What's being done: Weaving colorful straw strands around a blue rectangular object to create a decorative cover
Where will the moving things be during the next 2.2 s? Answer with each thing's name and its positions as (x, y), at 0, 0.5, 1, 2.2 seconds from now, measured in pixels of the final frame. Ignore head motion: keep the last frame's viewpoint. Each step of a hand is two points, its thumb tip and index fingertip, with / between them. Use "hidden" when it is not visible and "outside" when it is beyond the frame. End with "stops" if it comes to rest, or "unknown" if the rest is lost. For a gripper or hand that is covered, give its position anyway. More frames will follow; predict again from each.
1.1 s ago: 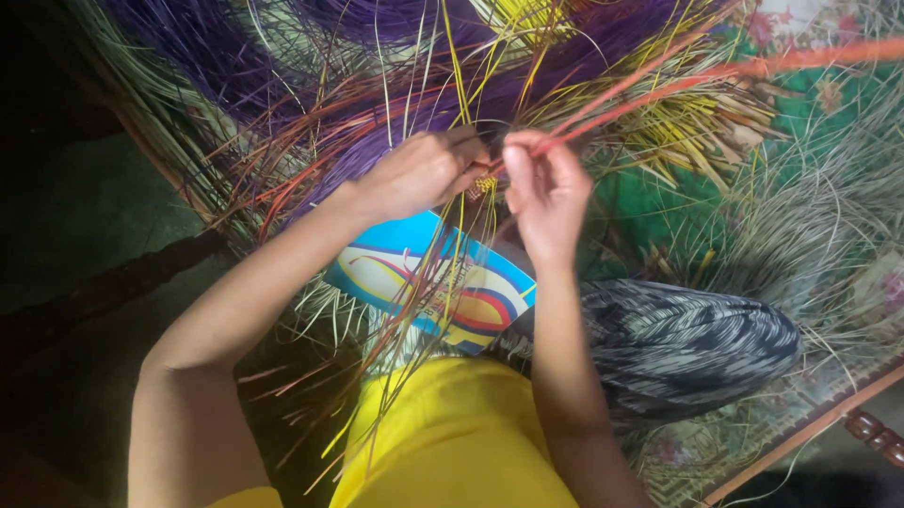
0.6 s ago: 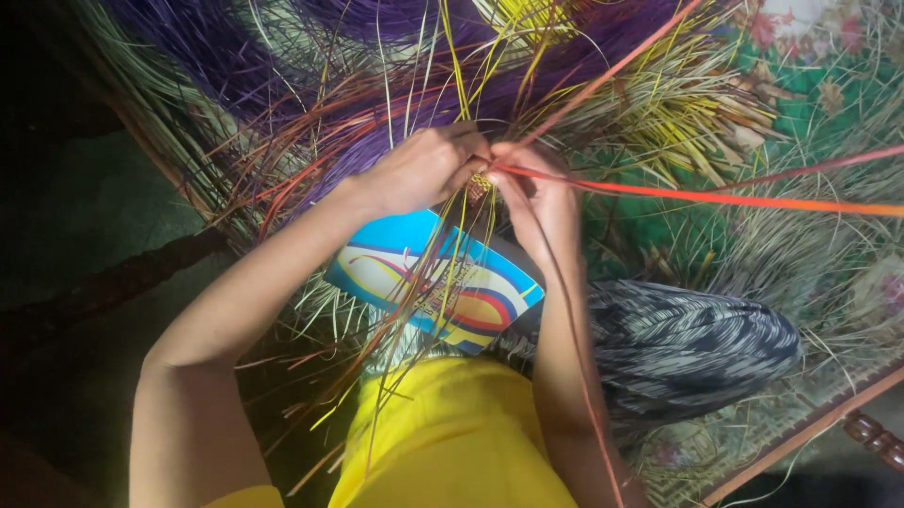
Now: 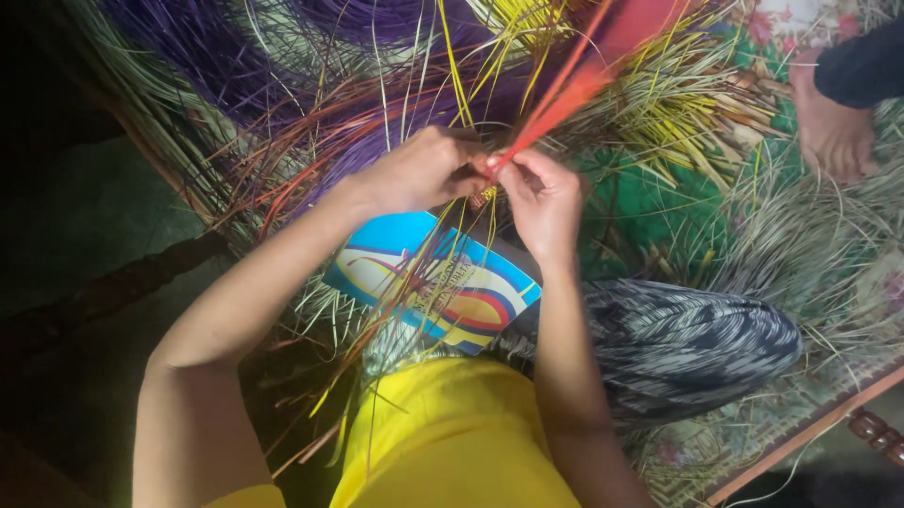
red-orange straw strands: (562, 96) (634, 127) (621, 144) (612, 87)
left hand: (480, 184)/(478, 179) (486, 173)/(480, 171) (489, 164)/(486, 163) (496, 159)/(500, 160)
right hand: (491, 161)/(488, 161) (489, 180)/(502, 171) (506, 178)/(506, 161) (514, 174)/(514, 170)

